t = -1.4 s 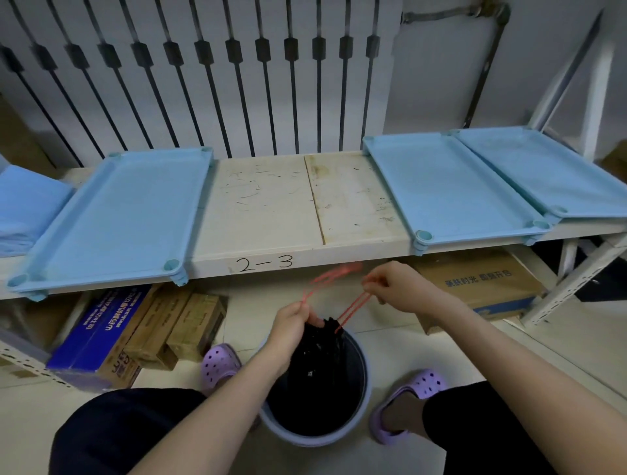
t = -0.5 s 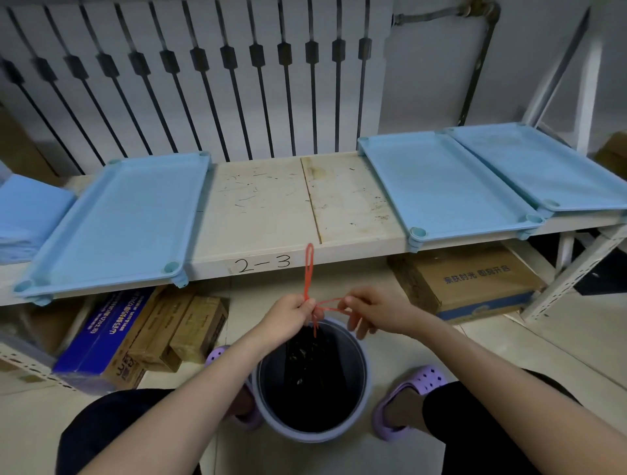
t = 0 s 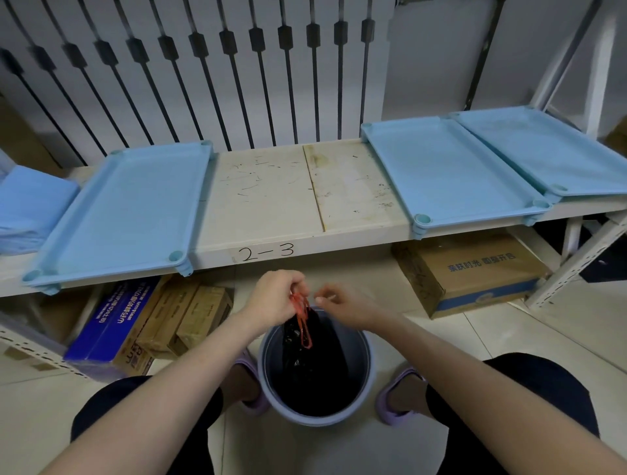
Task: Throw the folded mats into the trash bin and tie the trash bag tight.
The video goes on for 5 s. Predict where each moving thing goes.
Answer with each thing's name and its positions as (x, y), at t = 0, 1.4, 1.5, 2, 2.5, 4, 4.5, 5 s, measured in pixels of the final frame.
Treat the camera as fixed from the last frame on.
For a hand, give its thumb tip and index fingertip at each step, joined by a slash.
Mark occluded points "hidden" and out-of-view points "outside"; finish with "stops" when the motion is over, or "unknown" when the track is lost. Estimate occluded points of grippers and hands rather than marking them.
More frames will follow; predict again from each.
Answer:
black trash bag with red drawstring: (313, 364) (310, 362) (310, 362) (311, 365) (309, 368) stops
left hand: (294, 299)/(305, 298) (230, 319)/(229, 320) (229, 323)/(228, 323) (223, 322)/(233, 315) (261, 258)/(269, 266) (315, 316)/(320, 320) (302, 303)/(299, 330) (287, 329)/(286, 325)
right hand: (315, 300)/(315, 306) (367, 291)/(363, 302) (371, 295)/(366, 305) (377, 313)/(373, 312) (306, 303)/(307, 304) (315, 246)/(332, 263) (322, 315)/(324, 328) (320, 333)/(322, 349)

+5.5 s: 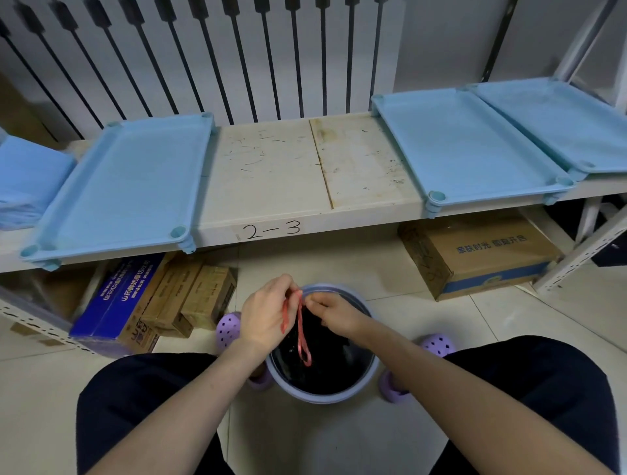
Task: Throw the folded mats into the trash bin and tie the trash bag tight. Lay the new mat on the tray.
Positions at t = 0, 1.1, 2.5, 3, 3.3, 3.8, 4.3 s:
black trash bag with red drawstring: (321, 355) (323, 348) (325, 342) (323, 355) (310, 319) stops
left hand: (300, 293)/(294, 297) (290, 298)/(278, 318) (314, 317)/(299, 304) (321, 347)/(318, 347) (295, 281)/(302, 282) (181, 193)/(190, 187) (89, 204)/(95, 197)
right hand: (305, 301)/(296, 308) (343, 284)/(349, 288) (335, 292)/(331, 291) (347, 342)/(350, 347) (343, 303)/(341, 311) (271, 206)/(264, 212) (193, 198)/(194, 202)

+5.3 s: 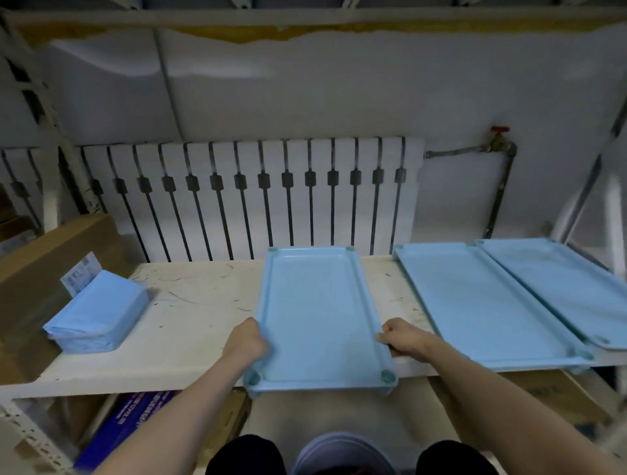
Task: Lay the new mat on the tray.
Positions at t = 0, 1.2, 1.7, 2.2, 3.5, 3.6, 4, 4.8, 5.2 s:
light blue plastic tray: (317, 313) (317, 315) (317, 315) (319, 320) (351, 364) stops
clear box of folded blue mats: (98, 311) (98, 304) (182, 299) (212, 326) stops
blue and white mat: hidden hidden hidden (213, 297) (321, 292) (319, 305) (306, 317) (311, 335) (317, 318)
left hand: (258, 339)/(258, 335) (142, 328)/(126, 307) (232, 325)/(237, 312) (212, 321)/(203, 313) (284, 300)/(290, 286) (285, 295)/(296, 287) (279, 292)/(291, 295) (339, 329)/(335, 296) (295, 290)/(301, 288)
right hand: (377, 338)/(386, 338) (286, 338)/(281, 335) (322, 332)/(316, 330) (380, 341)/(374, 330) (360, 278)/(363, 274) (361, 279)/(369, 276) (337, 316)/(334, 315) (347, 305)/(326, 279) (366, 301)/(341, 279)

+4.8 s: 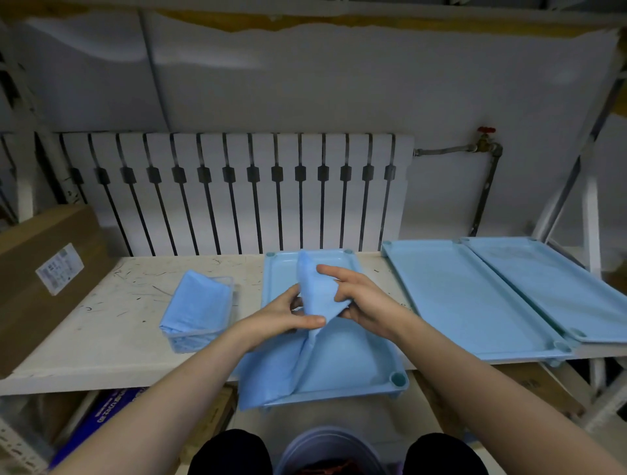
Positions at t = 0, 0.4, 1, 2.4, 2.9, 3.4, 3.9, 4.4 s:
blue and white mat: (299, 328) (305, 312) (300, 300) (296, 314) (304, 329) (311, 341) (310, 346) (310, 332)
left hand: (327, 322)/(323, 290) (283, 283)/(289, 282) (273, 220)/(273, 239) (213, 256)/(211, 253) (219, 279)/(219, 280) (231, 310)/(232, 297) (227, 302)/(228, 302) (242, 242)/(251, 235)
right hand: (335, 298)/(314, 272) (354, 295)/(330, 272) (382, 279)/(364, 269) (386, 297)/(382, 299) (386, 289)/(374, 281) (341, 429)/(348, 390) (328, 379)/(329, 385) (388, 297)/(384, 289)

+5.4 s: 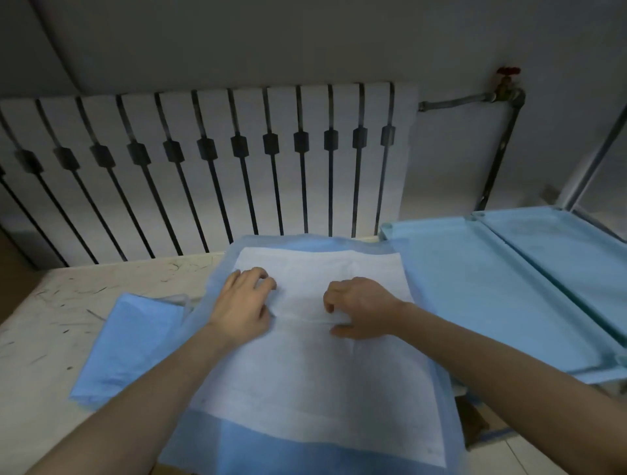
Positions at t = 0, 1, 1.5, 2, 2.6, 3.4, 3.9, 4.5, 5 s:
blue and white mat: (318, 353) (328, 363) (369, 393) (326, 285) (303, 385) (321, 398) (317, 401) (325, 423) (322, 356)
left hand: (256, 316)/(267, 296) (238, 269)/(250, 269) (283, 336)/(265, 298) (157, 219)/(178, 177) (218, 451)/(210, 417) (237, 361)/(241, 339) (224, 354)/(227, 355) (203, 328)/(211, 345) (218, 267)/(228, 260)
right hand: (336, 326)/(332, 308) (344, 280)/(353, 272) (390, 291)/(402, 303) (454, 202)/(442, 201) (416, 415)/(418, 419) (368, 328)/(356, 314) (357, 329)/(360, 328) (421, 330)/(426, 325) (370, 265)/(368, 247)

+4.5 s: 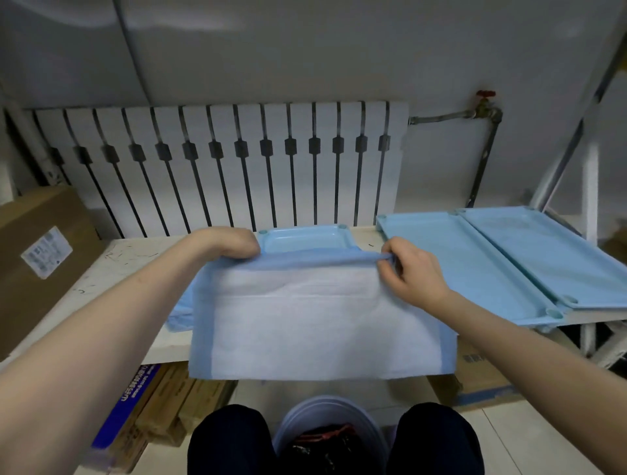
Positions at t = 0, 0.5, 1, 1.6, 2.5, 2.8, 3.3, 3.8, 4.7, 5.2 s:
blue and white mat: (321, 315) (322, 298) (316, 307) (325, 299) (342, 294) (328, 294) (345, 290) (354, 287) (340, 324) (345, 319)
left hand: (246, 255)/(251, 265) (250, 230)/(257, 227) (254, 258)/(258, 245) (226, 322)/(216, 324) (251, 276)/(261, 252) (269, 289)/(262, 278) (266, 289)/(251, 281) (263, 235)/(259, 240) (288, 266)/(293, 263) (279, 257)/(284, 237)
right hand: (385, 258)/(390, 259) (362, 236)/(362, 223) (354, 252)/(349, 234) (312, 352)/(306, 333) (312, 273)/(309, 279) (348, 270)/(346, 276) (374, 230)/(387, 251) (416, 234)/(413, 241) (292, 282)/(293, 235) (301, 260)/(303, 254)

